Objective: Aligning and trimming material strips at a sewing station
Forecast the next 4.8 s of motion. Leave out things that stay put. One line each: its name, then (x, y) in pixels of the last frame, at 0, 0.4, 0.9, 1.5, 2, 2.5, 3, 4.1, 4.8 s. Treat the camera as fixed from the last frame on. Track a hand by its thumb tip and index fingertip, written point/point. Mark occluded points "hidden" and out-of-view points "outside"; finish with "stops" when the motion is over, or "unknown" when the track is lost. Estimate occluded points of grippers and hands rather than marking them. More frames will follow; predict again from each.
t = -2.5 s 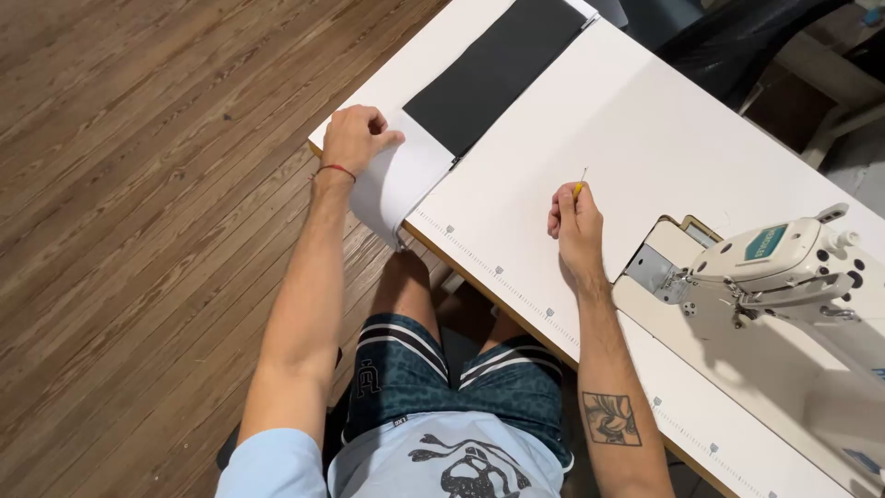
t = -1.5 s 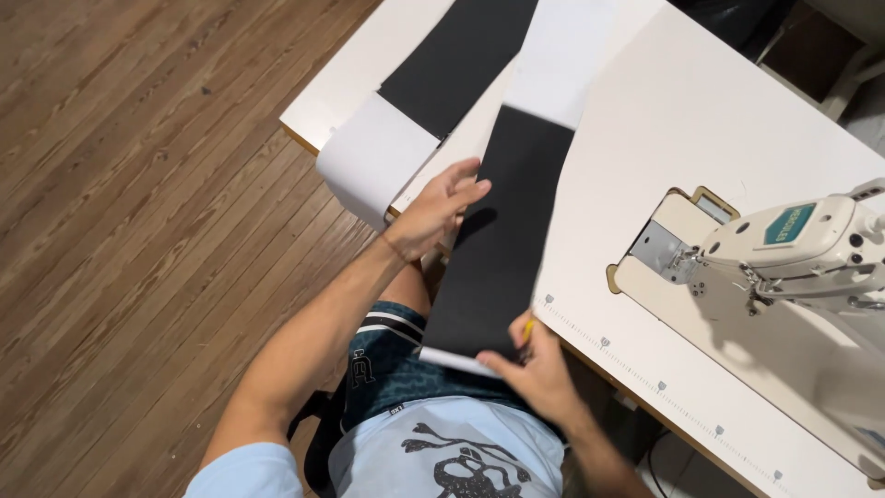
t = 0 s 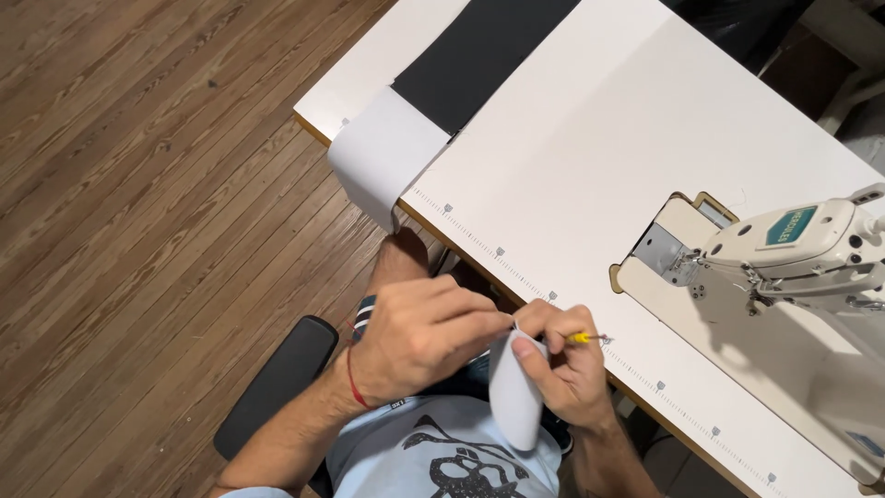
yellow seam ripper: (582, 338) (588, 337) (577, 299) (541, 312) (544, 320) (613, 311) (593, 324) (625, 317) (590, 283)
black and white fabric strip: (516, 380) (524, 382) (493, 328) (484, 335) (486, 334) (507, 283) (520, 256) (519, 277) (496, 285)
left hand: (509, 337)/(506, 318) (514, 346)/(509, 332) (500, 298)/(493, 293) (498, 296)/(488, 287) (501, 292)/(489, 286) (462, 249)/(450, 253) (475, 268)/(462, 264) (514, 312)/(479, 237) (482, 260)/(490, 259)
right hand: (524, 342)/(551, 350) (528, 352)/(562, 354) (585, 314)/(552, 306) (527, 309)/(531, 292) (528, 312)/(530, 297) (588, 306)/(597, 315) (508, 311)/(579, 323) (539, 296)/(604, 321) (514, 267)/(572, 285)

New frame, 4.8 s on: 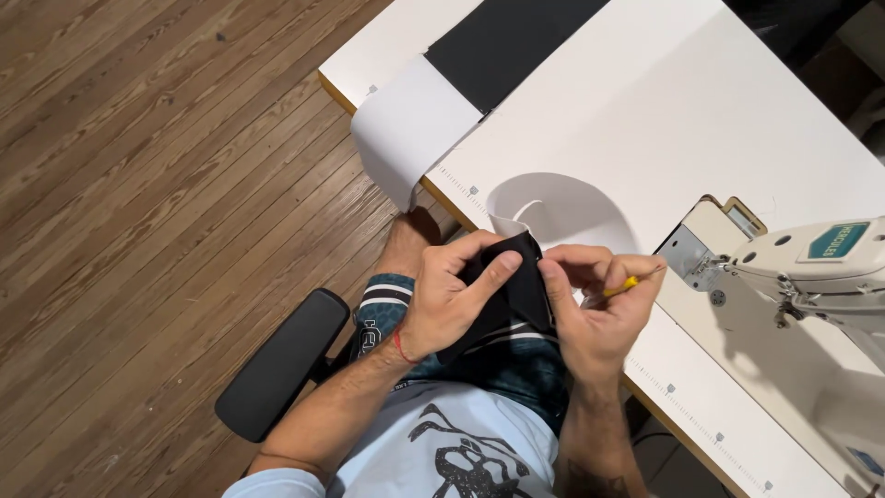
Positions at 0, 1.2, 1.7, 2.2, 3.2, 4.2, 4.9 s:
yellow seam ripper: (626, 284) (636, 339) (619, 392) (586, 371) (635, 366) (591, 286) (572, 362)
black and white fabric strip: (523, 277) (528, 340) (529, 340) (525, 343) (542, 354) (518, 358) (522, 357)
left hand: (517, 250)/(524, 250) (509, 337)/(466, 328) (510, 336)/(467, 330) (506, 344)/(467, 333) (531, 341)/(535, 322) (537, 347)/(520, 336) (516, 336)/(518, 312)
right hand: (546, 260)/(607, 284) (633, 345)/(609, 332) (599, 395)/(627, 378) (594, 370)/(618, 359) (618, 371)/(605, 382) (531, 331)/(577, 315) (585, 378)/(585, 358)

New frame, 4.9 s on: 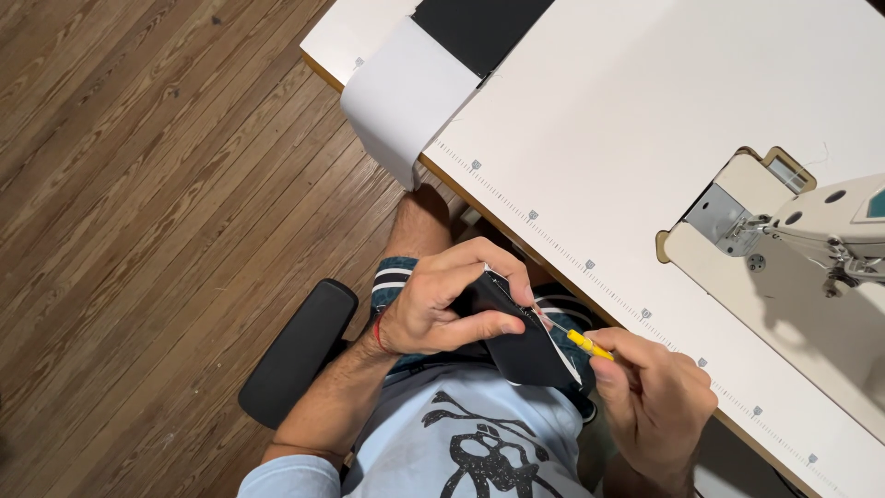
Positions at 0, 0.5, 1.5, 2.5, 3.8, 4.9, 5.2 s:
yellow seam ripper: (586, 344) (584, 349) (571, 354) (574, 369) (573, 383) (651, 323) (641, 296)
black and white fabric strip: (527, 346) (526, 345) (537, 356) (546, 367) (545, 376) (546, 310) (536, 309)
left hand: (520, 324)/(521, 297) (519, 321)/(519, 296) (534, 332)/(536, 305) (538, 344)/(541, 320) (542, 357)/(545, 333) (561, 327)/(558, 303) (558, 324)/(572, 293)
right hand: (601, 362)/(601, 339) (588, 361)/(603, 342) (579, 369)/(592, 346) (584, 386)/(584, 357) (579, 398)/(574, 366) (573, 317)/(627, 334) (575, 309)/(609, 312)

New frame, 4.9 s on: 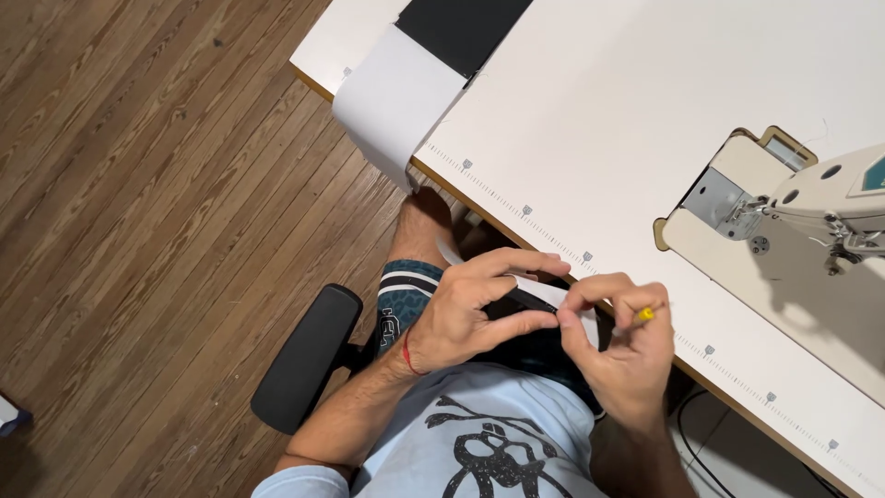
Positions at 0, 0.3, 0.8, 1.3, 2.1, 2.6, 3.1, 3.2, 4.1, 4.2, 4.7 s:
yellow seam ripper: (644, 315) (636, 288) (628, 293) (594, 357) (583, 354) (583, 344) (577, 338) (574, 337) (659, 316) (659, 321) (768, 287)
black and white fabric strip: (539, 307) (530, 307) (532, 341) (534, 342) (537, 349) (541, 347) (541, 341) (539, 340) (528, 299) (526, 301) (546, 360)
left hand: (553, 323)/(550, 300) (549, 320)/(563, 289) (534, 326)/(532, 304) (528, 315)/(530, 295) (530, 325)/(535, 303) (534, 319)/(536, 297) (541, 311)/(543, 289) (539, 312)/(543, 292) (545, 316)/(548, 292) (548, 317)/(548, 290) (557, 377)/(558, 355)
right hand: (568, 312)/(620, 328) (571, 305)/(605, 306) (627, 318)/(606, 312) (587, 355)/(599, 339) (597, 352)/(577, 348) (599, 350)/(580, 354) (588, 348)/(574, 349) (581, 348)/(570, 346) (563, 325)/(627, 332) (562, 323)/(629, 335) (684, 267)/(725, 290)

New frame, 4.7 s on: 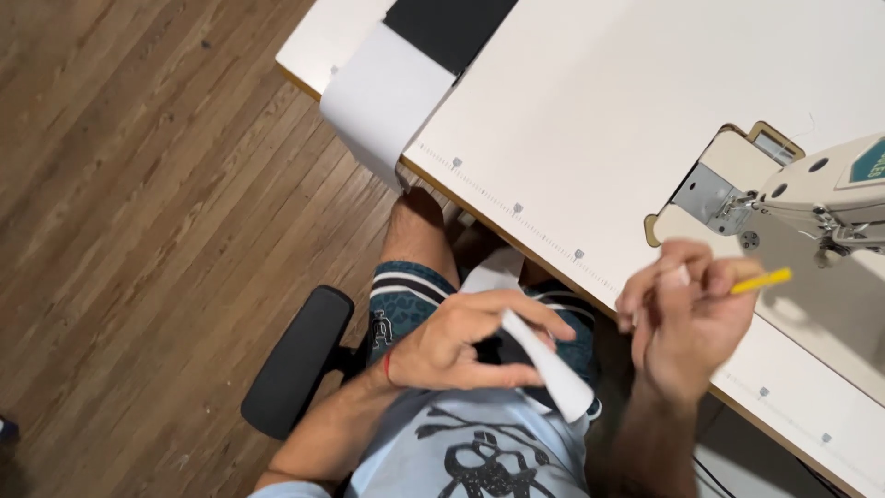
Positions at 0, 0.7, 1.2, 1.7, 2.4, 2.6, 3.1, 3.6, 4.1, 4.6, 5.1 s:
yellow seam ripper: (759, 282) (657, 278) (614, 346) (597, 359) (588, 347) (580, 339) (572, 330) (688, 342) (696, 281) (650, 320) (644, 334)
black and white fabric strip: (539, 360) (535, 343) (533, 345) (535, 342) (537, 338) (532, 335) (530, 333) (542, 317) (538, 302) (541, 305) (526, 301)
left hand: (551, 377)/(550, 354) (555, 326)/(552, 311) (542, 322)/(543, 299) (544, 320)/(543, 296) (548, 317)/(544, 291) (546, 311)/(543, 287) (549, 307)/(547, 284) (569, 315)/(574, 277) (567, 316)/(573, 278) (546, 286)/(541, 262) (552, 295)/(544, 280)
right hand: (676, 264)/(716, 286) (562, 310)/(623, 299) (621, 361)/(622, 377) (614, 358)/(618, 356) (602, 351)/(586, 341) (596, 357)/(584, 337) (587, 349)/(576, 328) (576, 330)/(644, 342) (583, 302)/(644, 301) (640, 344)/(626, 322) (557, 320)/(618, 345)

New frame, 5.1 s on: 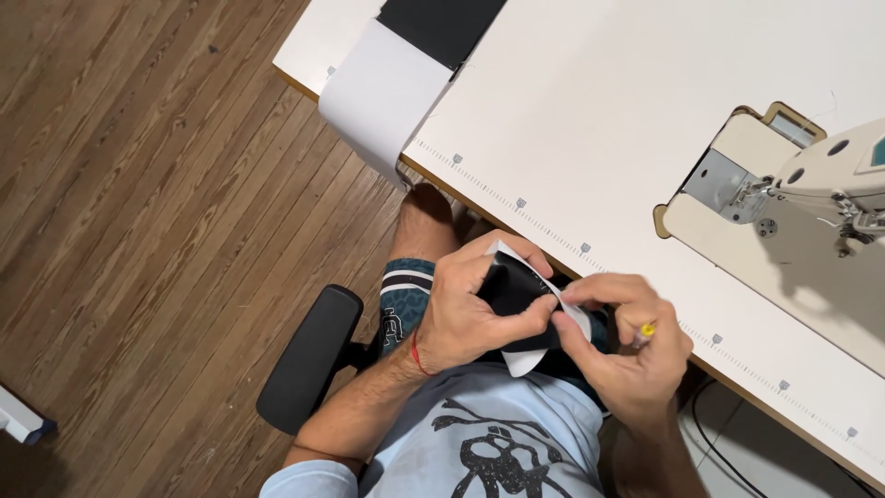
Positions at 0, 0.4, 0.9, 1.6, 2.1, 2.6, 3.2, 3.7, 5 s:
yellow seam ripper: (647, 331) (626, 263) (590, 358) (587, 341) (585, 331) (582, 322) (677, 321) (738, 322) (589, 268)
black and white fabric strip: (526, 299) (514, 325) (518, 336) (514, 330) (523, 323) (531, 327) (533, 299) (529, 277) (540, 388)
left hand: (551, 292)/(543, 277) (543, 364)/(550, 330) (515, 318)/(519, 295) (522, 308)/(530, 281) (532, 301)/(534, 274) (546, 313)/(548, 285) (559, 317)/(562, 284) (536, 281)/(532, 248) (552, 380)/(517, 354)
right hand: (557, 318)/(620, 342) (558, 331)/(604, 300) (605, 366)/(591, 375) (585, 346)/(605, 330) (594, 342)/(586, 321) (586, 340)/(584, 310) (582, 297)/(638, 323) (633, 281)/(690, 312) (550, 360)/(590, 303)

